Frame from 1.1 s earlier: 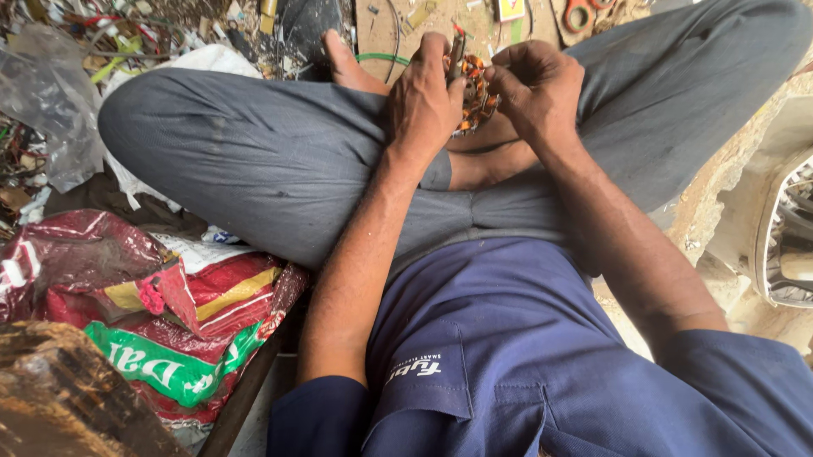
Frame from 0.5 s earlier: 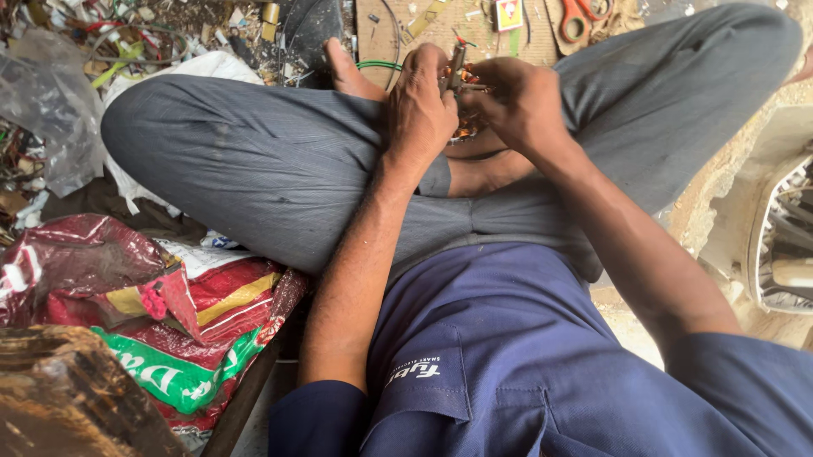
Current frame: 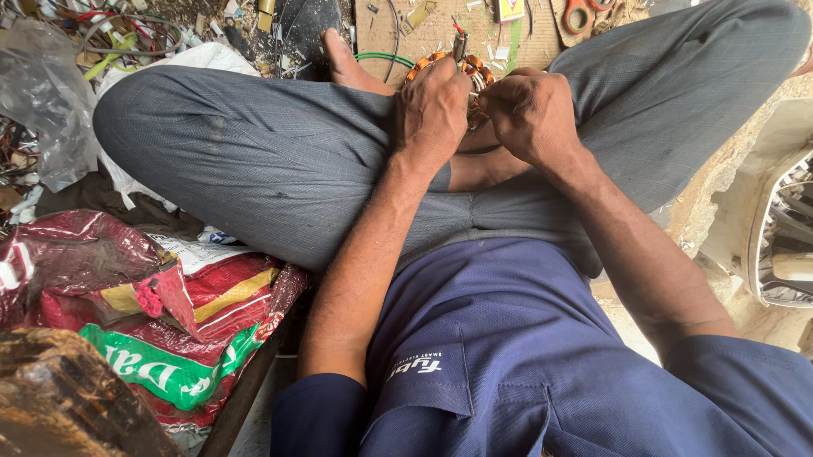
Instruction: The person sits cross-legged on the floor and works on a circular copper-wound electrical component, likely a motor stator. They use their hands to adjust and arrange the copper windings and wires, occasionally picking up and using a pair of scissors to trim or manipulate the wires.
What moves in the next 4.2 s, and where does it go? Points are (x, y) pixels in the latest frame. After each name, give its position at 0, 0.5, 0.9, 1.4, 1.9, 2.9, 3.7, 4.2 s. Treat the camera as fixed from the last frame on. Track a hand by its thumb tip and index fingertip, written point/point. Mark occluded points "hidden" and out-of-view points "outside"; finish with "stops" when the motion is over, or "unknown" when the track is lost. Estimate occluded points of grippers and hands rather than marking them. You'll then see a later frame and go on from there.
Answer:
left hand: (463, 85)/(458, 95) (470, 88)/(464, 98) (466, 89)/(460, 97) (472, 98)/(471, 93) (466, 110)/(465, 107) (469, 116)/(469, 116) (473, 119)/(473, 116) (467, 115)/(472, 114)
right hand: (486, 100)/(486, 92) (490, 94)/(488, 93) (505, 67)/(503, 59) (486, 98)/(496, 92) (489, 128)/(484, 116) (494, 111)/(499, 106) (489, 123)/(489, 131) (489, 127)/(488, 112)

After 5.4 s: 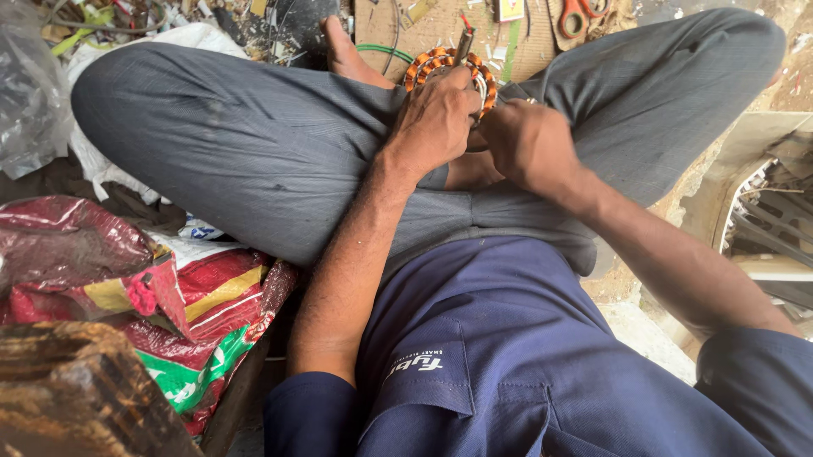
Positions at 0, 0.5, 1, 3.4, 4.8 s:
copper-wound motor stator: (451, 86) (453, 84) (453, 83) (464, 71) (457, 70)
orange-handled scissors: (579, 14) (579, 14) (579, 14) hidden (510, 150)
left hand: (467, 110)/(468, 110) (471, 110)/(469, 110) (461, 102)/(469, 105) (463, 126)/(458, 118) (458, 128)/(451, 125)

